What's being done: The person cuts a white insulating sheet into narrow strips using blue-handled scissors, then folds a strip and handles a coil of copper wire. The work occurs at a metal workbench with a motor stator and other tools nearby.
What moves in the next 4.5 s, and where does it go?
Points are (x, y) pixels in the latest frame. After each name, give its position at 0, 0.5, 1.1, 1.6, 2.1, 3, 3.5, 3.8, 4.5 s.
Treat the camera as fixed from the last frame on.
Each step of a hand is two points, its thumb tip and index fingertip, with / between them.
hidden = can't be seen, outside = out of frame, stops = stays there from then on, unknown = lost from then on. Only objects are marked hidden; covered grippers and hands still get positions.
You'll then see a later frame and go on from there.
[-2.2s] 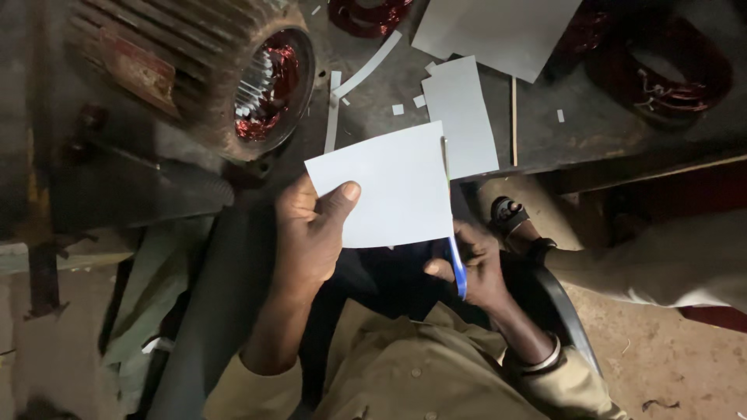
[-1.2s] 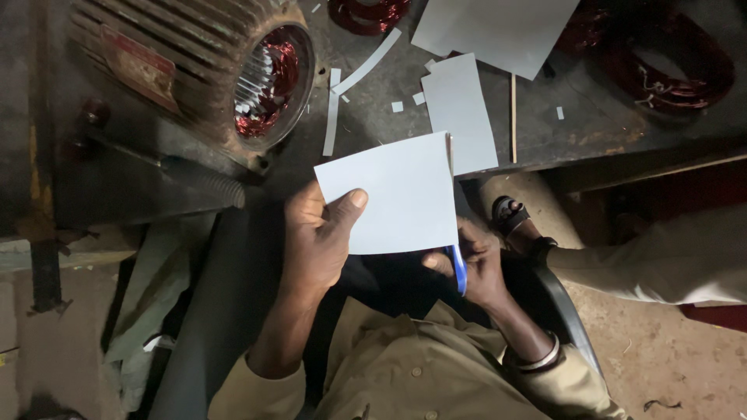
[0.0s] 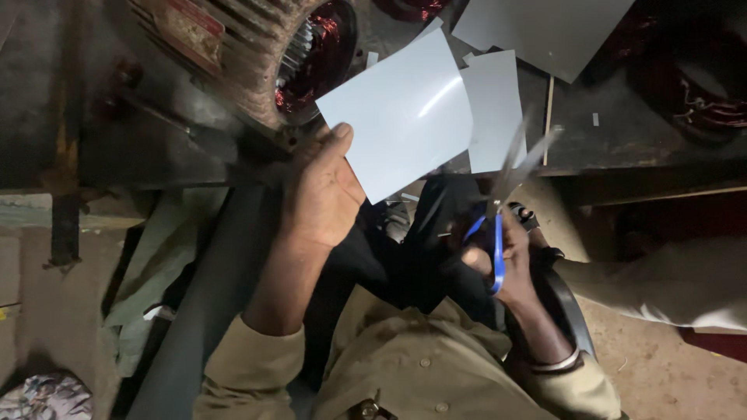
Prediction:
blue-handled scissors: (495, 207) (481, 212) (577, 147) (547, 114) (452, 209) (448, 205) (447, 200) (446, 199) (460, 187)
white insulating sheet: (399, 117) (471, 144) (424, 164) (398, 157) (363, 119) (354, 115) (355, 116) (360, 110) (390, 137)
left hand: (342, 127)/(367, 107) (427, 210)/(442, 158) (407, 184)/(382, 135) (402, 183)/(395, 148) (372, 148)/(358, 103) (366, 143)/(350, 103) (364, 142)/(348, 101) (367, 137)/(352, 96) (393, 161)/(384, 126)
right hand: (466, 255)/(470, 209) (414, 237)/(467, 174) (484, 178)/(529, 139) (483, 173)/(499, 128) (438, 275)/(435, 212) (434, 265)/(428, 212) (432, 254)/(431, 219) (427, 245)/(429, 210) (438, 234)/(437, 195)

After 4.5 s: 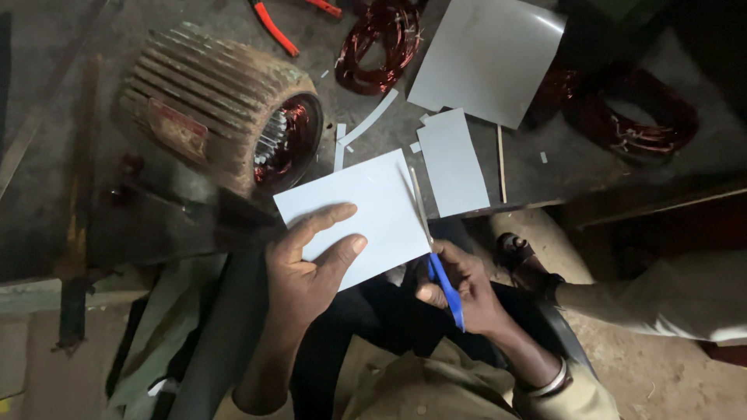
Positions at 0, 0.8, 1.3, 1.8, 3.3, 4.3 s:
blue-handled scissors: (431, 245) (456, 220) (479, 194) (477, 192) (429, 249) (427, 248)
white insulating sheet: (355, 217) (367, 219) (408, 253) (378, 214) (352, 183) (348, 179)
left hand: (360, 238)/(348, 209) (372, 238)/(359, 207) (413, 283)/(415, 262) (362, 242)/(355, 210) (350, 213)/(351, 211) (347, 206)/(345, 199)
right hand: (415, 293)/(412, 254) (434, 262)/(434, 231) (471, 247)/(452, 211) (426, 230)/(444, 194) (418, 301)/(416, 253) (414, 290)/(418, 249)

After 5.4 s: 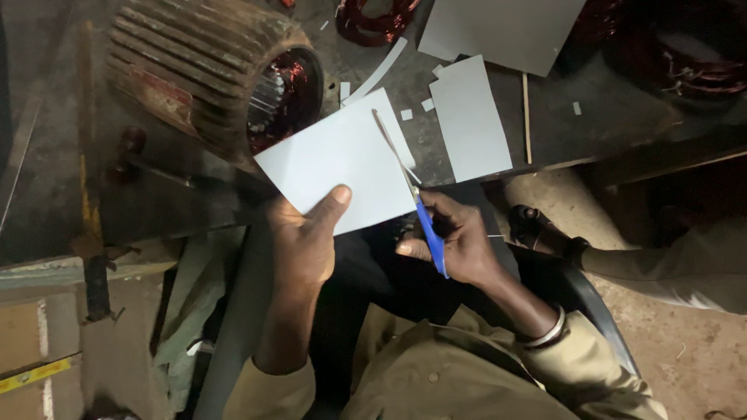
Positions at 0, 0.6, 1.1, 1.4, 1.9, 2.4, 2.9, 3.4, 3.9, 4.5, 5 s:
blue-handled scissors: (416, 194) (419, 185) (443, 204) (434, 232) (434, 228) (435, 228) (434, 216) (430, 208) (422, 192) (422, 188) (439, 218)
white insulating sheet: (338, 166) (350, 170) (333, 166) (347, 159) (350, 162) (350, 163) (361, 177) (358, 176) (354, 172) (356, 171) (329, 168)
left hand: (343, 191)/(340, 178) (356, 196)/(355, 185) (339, 190)/(332, 173) (352, 185)/(344, 168) (356, 189)/(351, 180) (356, 190)/(351, 177) (370, 203)/(366, 187) (368, 202)/(365, 189) (366, 199)/(366, 192) (366, 194)/(364, 182) (341, 189)/(331, 169)
right hand: (398, 251)/(406, 198) (401, 229)/(405, 180) (425, 266)/(431, 208) (422, 291)/(423, 233) (418, 285)/(424, 225) (419, 272)/(422, 228) (420, 272)/(427, 214) (415, 266)/(421, 206) (406, 245)/(411, 192) (404, 241)/(408, 185) (427, 280)/(428, 218)

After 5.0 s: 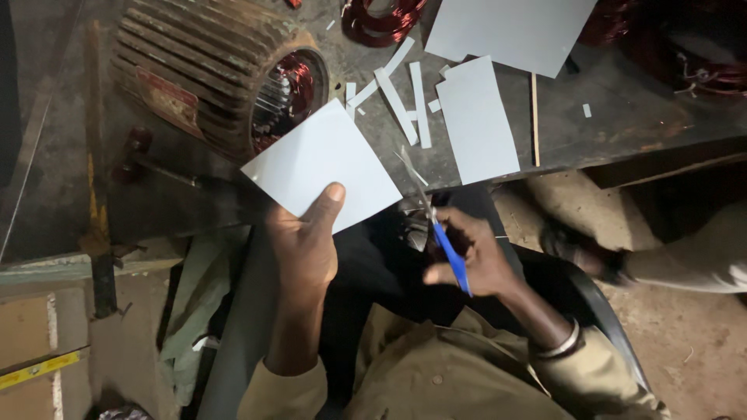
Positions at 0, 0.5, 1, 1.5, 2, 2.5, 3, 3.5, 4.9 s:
blue-handled scissors: (434, 218) (428, 234) (424, 231) (424, 229) (424, 228) (432, 217) (427, 218) (425, 197) (428, 218)
white insulating sheet: (323, 168) (312, 164) (333, 170) (333, 168) (337, 165) (361, 176) (357, 176) (366, 181) (349, 146)
left hand: (335, 189)/(326, 169) (330, 187)/(314, 163) (345, 194)/(339, 179) (347, 191)/(342, 180) (351, 188)/(341, 167) (376, 200)/(372, 186) (374, 201)/(372, 191) (382, 204)/(382, 196) (369, 176)/(367, 169)
right hand: (422, 279)/(424, 218) (420, 295)/(426, 229) (413, 294)/(417, 229) (412, 291)/(418, 229) (414, 273)/(421, 227) (420, 275)/(427, 208) (415, 263)/(419, 213) (412, 250)/(417, 194) (410, 277)/(416, 210)

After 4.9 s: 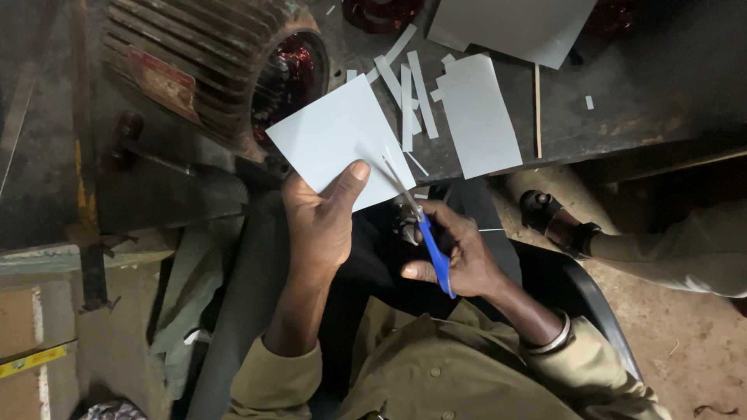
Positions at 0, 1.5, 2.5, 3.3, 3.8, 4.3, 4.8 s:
blue-handled scissors: (420, 215) (407, 200) (435, 218) (425, 216) (423, 213) (419, 204) (419, 205)
white insulating sheet: (341, 140) (345, 160) (336, 145) (354, 142) (350, 142) (357, 156) (360, 157)
left hand: (361, 171)/(359, 164) (370, 180)/(369, 165) (353, 168)/(352, 153) (376, 167)/(375, 158) (373, 168)/(371, 160) (384, 178)/(381, 168) (385, 183)/(385, 177)
right hand: (401, 273)/(408, 207) (390, 246)/(398, 205) (418, 283)/(423, 209) (406, 269)/(418, 206) (409, 253)/(418, 206) (402, 258)/(414, 196) (405, 251)/(409, 204)

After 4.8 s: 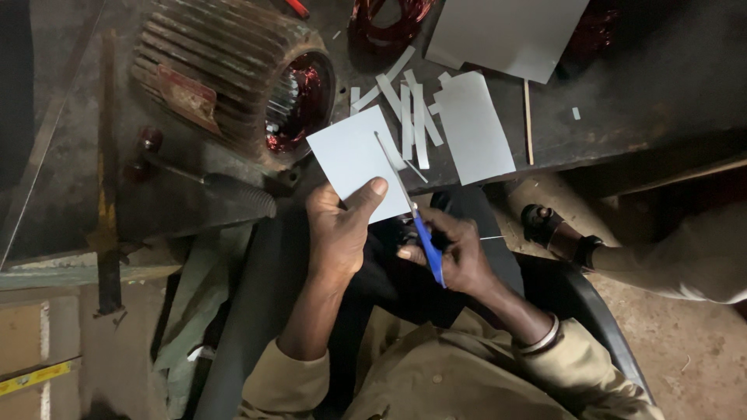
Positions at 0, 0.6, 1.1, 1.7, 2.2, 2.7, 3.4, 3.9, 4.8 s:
blue-handled scissors: (414, 210) (413, 199) (411, 196) (425, 197) (425, 231) (423, 232) (422, 228) (422, 215) (413, 197)
white insulating sheet: (357, 163) (364, 172) (362, 168) (344, 161) (358, 153) (360, 155) (359, 158) (374, 171) (371, 178)
left hand: (380, 187)/(380, 182) (387, 190)/(387, 185) (386, 187)/(384, 184) (359, 180)/(360, 174) (375, 180)/(375, 171) (376, 187)/(376, 186) (376, 183)/(375, 172) (378, 182)/(377, 167) (379, 188)/(379, 177)
right hand: (401, 254)/(405, 210) (397, 244)/(405, 200) (396, 245)/(407, 200) (409, 256)/(415, 202) (412, 293)/(419, 229) (409, 284)/(415, 231) (409, 268)/(416, 225) (406, 272)/(418, 213) (396, 243)/(403, 195)

